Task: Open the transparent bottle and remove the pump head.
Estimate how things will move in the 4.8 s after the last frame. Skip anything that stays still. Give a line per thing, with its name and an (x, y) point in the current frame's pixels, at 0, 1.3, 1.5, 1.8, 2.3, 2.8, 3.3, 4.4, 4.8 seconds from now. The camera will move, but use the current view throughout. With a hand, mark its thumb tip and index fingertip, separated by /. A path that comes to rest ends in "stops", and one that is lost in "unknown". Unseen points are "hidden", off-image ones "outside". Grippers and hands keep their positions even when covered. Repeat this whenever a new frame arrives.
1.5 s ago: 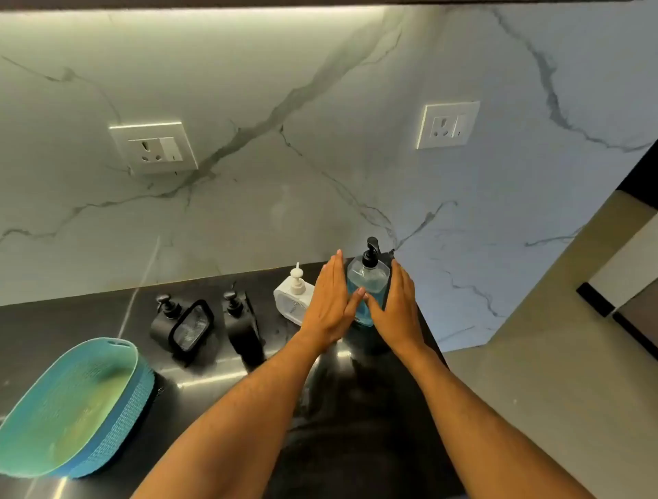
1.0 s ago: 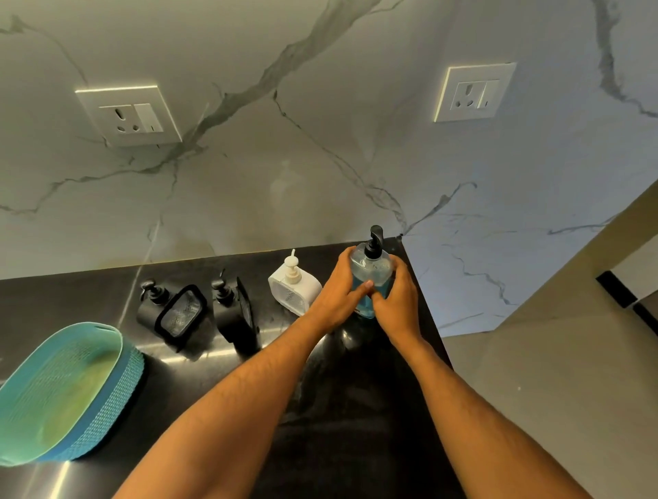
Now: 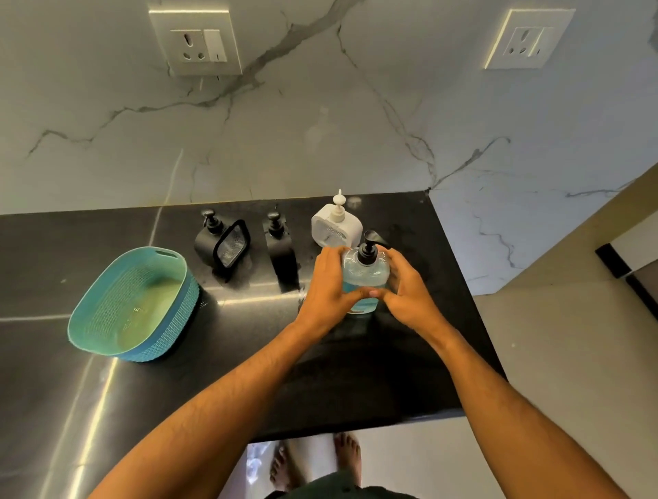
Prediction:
left hand: (378, 289)/(355, 253) (381, 279)/(364, 243) stops
right hand: (365, 291)/(372, 249) (356, 259)/(367, 242) (355, 262)/(369, 235) (359, 258)/(372, 213) (359, 259)/(364, 231) (352, 254)/(374, 235) (358, 260)/(366, 220) (355, 255)/(365, 226) (353, 255)/(369, 225)

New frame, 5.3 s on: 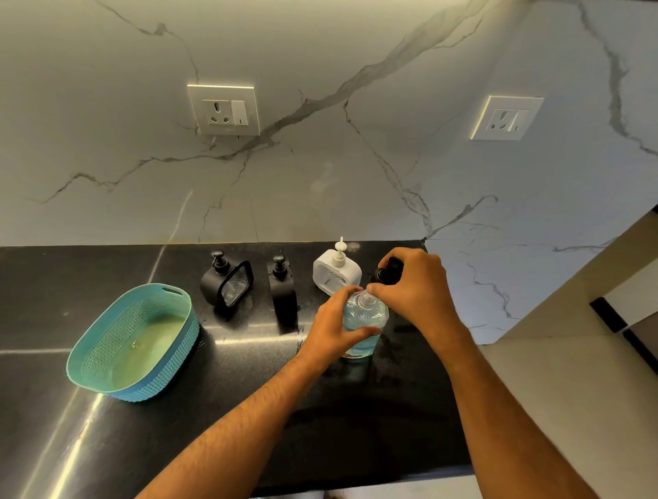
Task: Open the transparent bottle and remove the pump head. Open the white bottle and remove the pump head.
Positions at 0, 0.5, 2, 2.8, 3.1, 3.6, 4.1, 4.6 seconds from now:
transparent bottle with blue liquid: (363, 324) (362, 324) (390, 302) (395, 283) stops
black pump head with clear tube: (387, 274) (414, 251) (538, 253) (449, 305) (429, 310) (423, 317) stops
left hand: (380, 328)/(363, 292) (381, 328)/(362, 290) (404, 304)/(393, 271) (408, 283)/(397, 254) (404, 280)/(396, 250) (403, 285)/(395, 253) (402, 286)/(394, 252) (392, 286)/(378, 250)
right hand: (366, 283)/(381, 264) (388, 258)/(409, 242) (517, 245)/(547, 239) (442, 304)/(455, 301) (419, 311)/(432, 307) (414, 322)/(428, 312) (409, 323)/(425, 313) (410, 319)/(432, 307)

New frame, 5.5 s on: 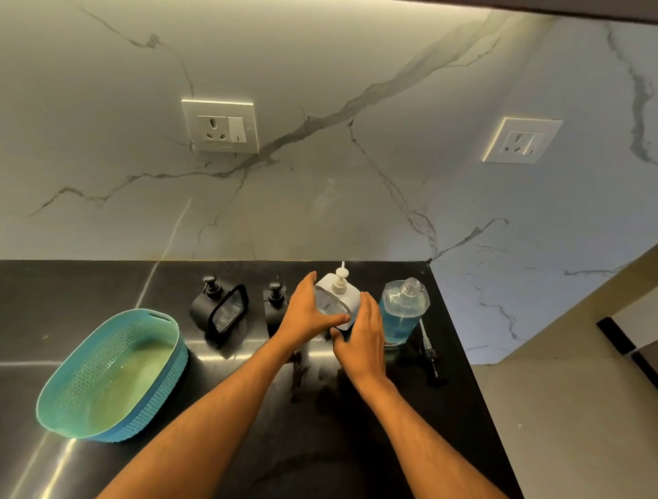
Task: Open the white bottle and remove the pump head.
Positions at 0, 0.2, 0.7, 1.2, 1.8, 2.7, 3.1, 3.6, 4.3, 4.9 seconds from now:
white square bottle: (336, 301) (337, 300) (339, 301) (342, 325) (314, 380) (304, 386) stops
white pump head with tube: (340, 277) (341, 276) (340, 281) (347, 302) (312, 363) (311, 373) (312, 372) (309, 374) (309, 374) (327, 361)
left hand: (349, 316)/(313, 271) (350, 313)/(313, 271) (350, 319)/(330, 290) (350, 343)/(327, 302) (319, 400)/(301, 365) (313, 401)/(302, 377) (315, 399)/(303, 378) (315, 396)/(303, 378) (315, 400)/(303, 374) (306, 401)/(294, 373)
right hand: (334, 332)/(363, 293) (337, 329)/(361, 290) (344, 324)/(357, 294) (349, 342)/(362, 313) (324, 398)/(330, 358) (295, 393)/(307, 363) (300, 391)/(308, 362) (298, 395)/(307, 325) (299, 388)/(305, 354) (323, 369)/(314, 346)

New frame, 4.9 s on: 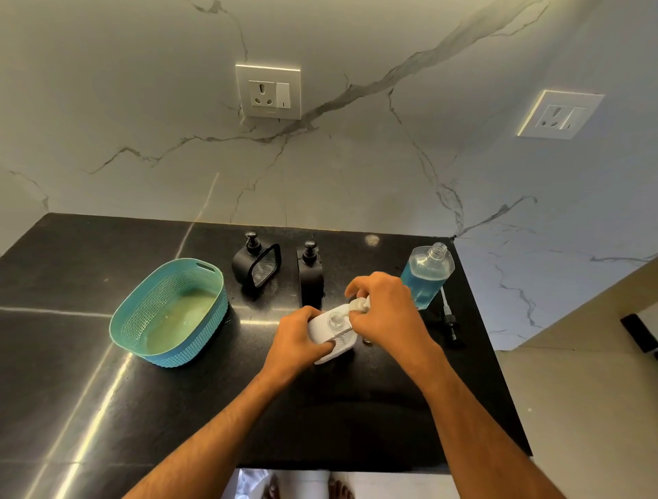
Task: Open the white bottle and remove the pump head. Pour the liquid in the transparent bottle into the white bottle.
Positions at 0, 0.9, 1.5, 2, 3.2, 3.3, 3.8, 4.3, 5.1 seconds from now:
transparent bottle with blue liquid: (426, 275) (426, 275) (426, 275) (426, 275) (425, 281) (424, 281) (426, 282) (387, 290) (327, 312)
white square bottle: (332, 332) (327, 329) (326, 335) (329, 321) (359, 288) (360, 289) (349, 294) (297, 301) (262, 330)
white pump head with tube: (359, 306) (372, 353) (370, 356) (370, 364) stops
left hand: (335, 345)/(325, 320) (348, 345)/(315, 327) (342, 355)/(320, 333) (345, 343)/(323, 321) (375, 306)/(352, 282) (377, 306)/(353, 282) (368, 313)/(343, 288) (322, 323)/(293, 290) (285, 359)/(250, 318)
right hand: (355, 312)/(347, 292) (363, 363)/(370, 345) (356, 365)/(371, 341) (411, 308)/(444, 289) (411, 290)/(429, 264) (412, 290)/(429, 266) (411, 288)/(431, 267) (367, 295)/(396, 271) (309, 326)/(347, 295)

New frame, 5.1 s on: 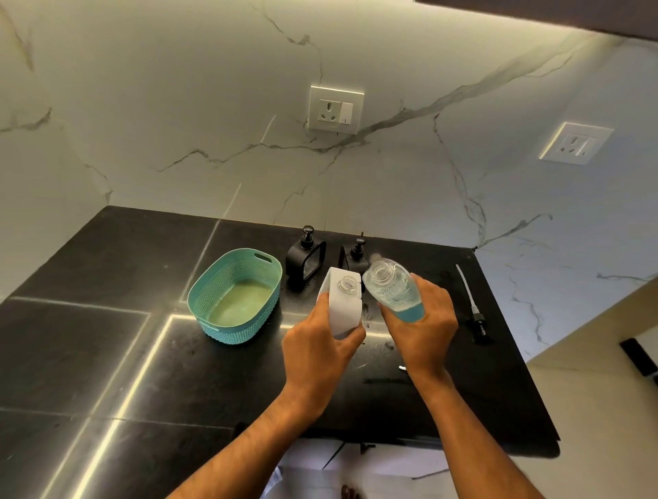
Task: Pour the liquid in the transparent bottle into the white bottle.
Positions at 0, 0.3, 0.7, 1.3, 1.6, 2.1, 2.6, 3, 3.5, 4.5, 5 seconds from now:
transparent bottle with blue liquid: (395, 290) (394, 287) (396, 286) (404, 283) (409, 279) (410, 275) (411, 272) stops
white square bottle: (342, 300) (342, 297) (342, 294) (340, 291) (338, 290) (335, 288) (334, 286) stops
left hand: (363, 325)/(331, 291) (364, 324)/(328, 286) (368, 325)/(331, 291) (367, 322)/(329, 289) (365, 321)/(329, 288) (363, 316)/(327, 286) (362, 315)/(326, 283) stops
right hand: (379, 302)/(410, 277) (382, 300)/(414, 273) (388, 302)/(416, 268) (394, 294)/(416, 260) (395, 292)/(414, 256) (397, 287)/(411, 250) (397, 282)/(411, 246) (399, 281)/(412, 244) (399, 282)/(411, 244) stops

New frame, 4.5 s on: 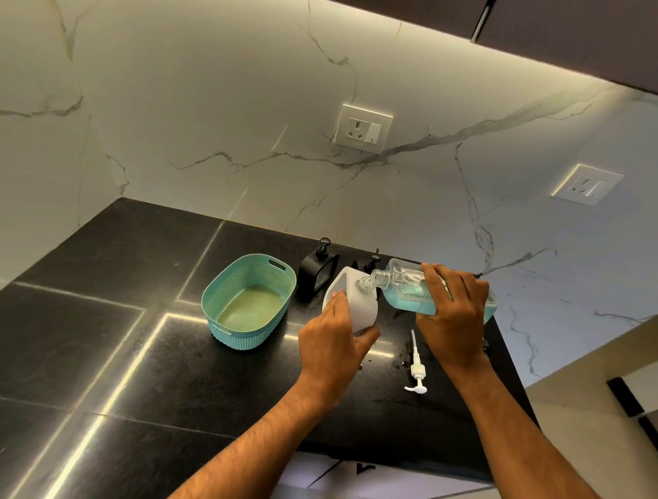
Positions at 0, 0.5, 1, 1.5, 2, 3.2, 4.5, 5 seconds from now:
transparent bottle with blue liquid: (433, 290) (433, 289) (432, 287) (433, 286) (433, 286) (425, 292) (451, 281) (440, 279)
white square bottle: (354, 299) (353, 298) (353, 297) (354, 296) (354, 297) (357, 298) (388, 311) (390, 316)
left hand: (380, 333)/(345, 297) (379, 329)/(345, 293) (378, 329)/(344, 294) (378, 327)/(344, 292) (378, 327)/(344, 292) (383, 326)/(348, 291) (377, 317)/(379, 298) (378, 319)/(382, 302)
right hand: (416, 302)/(431, 265) (415, 300)/(430, 263) (414, 298)/(430, 262) (416, 298)/(431, 261) (417, 297)/(430, 260) (412, 303)/(431, 267) (443, 287)/(456, 267) (433, 287)/(441, 266)

